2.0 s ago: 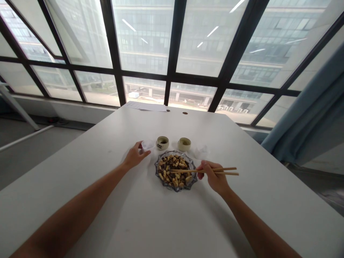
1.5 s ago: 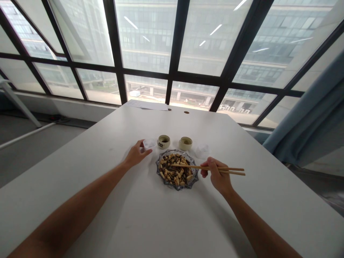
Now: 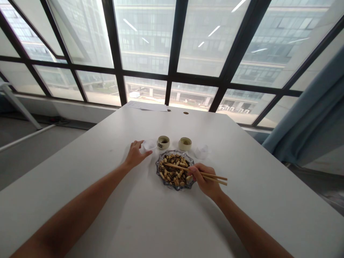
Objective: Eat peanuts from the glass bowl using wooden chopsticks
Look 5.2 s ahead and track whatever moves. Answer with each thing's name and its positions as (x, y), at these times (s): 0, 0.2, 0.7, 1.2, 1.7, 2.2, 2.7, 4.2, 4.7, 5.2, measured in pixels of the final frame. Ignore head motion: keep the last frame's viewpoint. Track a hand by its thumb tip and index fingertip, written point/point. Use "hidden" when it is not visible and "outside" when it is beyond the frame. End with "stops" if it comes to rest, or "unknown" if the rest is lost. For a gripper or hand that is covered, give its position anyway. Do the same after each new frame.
pair of wooden chopsticks: (196, 172) (195, 173) (196, 174) (199, 165) (200, 166) (204, 172) (202, 171) (199, 164) (205, 170) (205, 171)
right hand: (190, 167)/(189, 175) (189, 168)/(188, 176) (190, 169)/(189, 177) (203, 156)/(197, 164) (206, 155)/(199, 164) (204, 162)/(198, 172) (201, 161)/(196, 171) (207, 153)/(202, 163) (208, 161)/(198, 168) (207, 162)/(198, 169)

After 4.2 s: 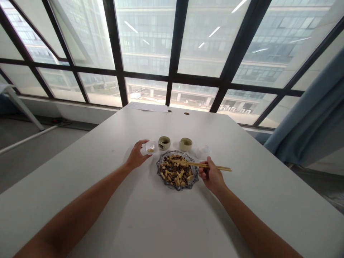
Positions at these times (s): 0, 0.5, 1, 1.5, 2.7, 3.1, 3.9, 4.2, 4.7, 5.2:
pair of wooden chopsticks: (200, 165) (206, 170) (206, 171) (208, 165) (228, 158) (220, 162) (216, 166) (201, 166) (216, 164) (211, 164)
left hand: (151, 154)/(149, 142) (152, 154)/(149, 142) (150, 150)/(145, 141) (165, 148)/(164, 133) (189, 147)/(185, 137) (184, 152)/(187, 140) (183, 143)/(180, 134) (153, 141)/(151, 133) (150, 149)/(139, 137) (149, 152)/(144, 141)
right hand: (207, 154)/(203, 164) (208, 162)/(199, 168) (208, 162)/(198, 169) (215, 156)/(206, 163) (238, 151)/(223, 155) (218, 154)/(212, 158) (216, 149)/(211, 166) (199, 158)/(194, 165) (218, 153)/(208, 162) (213, 154)/(206, 162)

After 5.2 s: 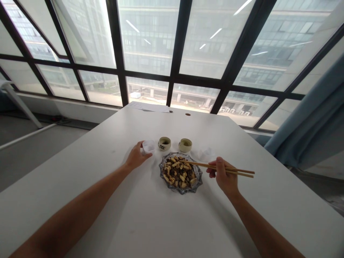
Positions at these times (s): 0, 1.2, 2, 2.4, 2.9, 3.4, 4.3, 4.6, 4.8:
pair of wooden chopsticks: (216, 167) (209, 169) (212, 164) (212, 164) (213, 161) (214, 162) (217, 170) (199, 152) (190, 146)
left hand: (150, 153)/(145, 142) (151, 156)/(149, 143) (165, 150)/(165, 138) (166, 152)/(167, 140) (167, 150)/(165, 139) (166, 150)/(163, 136) (149, 151)/(140, 139) stops
right hand: (218, 157)/(209, 165) (204, 162)/(201, 168) (219, 155)/(210, 162) (220, 156)/(210, 162) (219, 155)/(215, 162) (221, 155)/(216, 161) (220, 162)/(209, 166) (201, 145)/(193, 150) (188, 140)/(184, 145)

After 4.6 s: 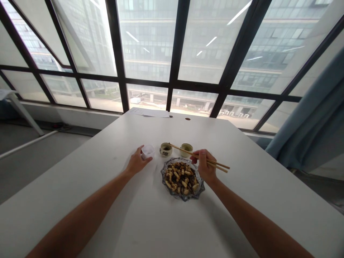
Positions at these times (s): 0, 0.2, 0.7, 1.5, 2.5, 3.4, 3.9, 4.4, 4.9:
pair of wooden chopsticks: (200, 157) (191, 152) (209, 168) (216, 183) (210, 180) (209, 182) (212, 179) (219, 179) (212, 180)
right hand: (202, 151)/(194, 156) (189, 145)/(185, 150) (212, 157)/(205, 167) (219, 172)/(211, 183) (206, 170)/(203, 180) (201, 175)/(202, 187) (209, 172)/(205, 179) (214, 170)/(208, 178) (211, 172)/(205, 181)

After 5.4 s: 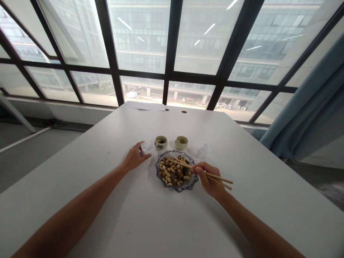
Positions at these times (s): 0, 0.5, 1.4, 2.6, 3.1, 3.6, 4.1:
pair of wooden chopsticks: (200, 171) (197, 171) (204, 166) (239, 163) (232, 174) (225, 167) (231, 163)
right hand: (196, 166)/(193, 171) (192, 167)/(189, 169) (209, 158)/(200, 164) (238, 153)/(229, 160) (222, 165)/(220, 173) (219, 161)/(220, 168) (227, 154)/(221, 159)

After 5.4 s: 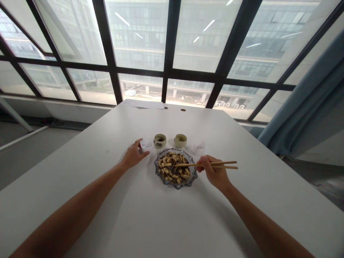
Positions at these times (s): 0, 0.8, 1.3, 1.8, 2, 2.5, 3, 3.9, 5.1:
pair of wooden chopsticks: (206, 165) (209, 161) (212, 170) (211, 168) (206, 162) (202, 162) (206, 171) (204, 161) (202, 152)
left hand: (148, 152)/(142, 139) (148, 152)/(142, 139) (148, 152)/(142, 139) (148, 152)/(143, 139) (148, 152)/(143, 139) (148, 152)/(142, 139) (143, 149)/(139, 139) (158, 144)/(155, 129) (162, 149)/(162, 137)
right hand: (201, 157)/(197, 165) (211, 151)/(203, 160) (211, 161)/(203, 170) (210, 156)/(204, 166) (215, 151)/(207, 161) (214, 154)/(205, 162) (208, 165)/(199, 168) (216, 152)/(207, 160) (203, 146)/(196, 151)

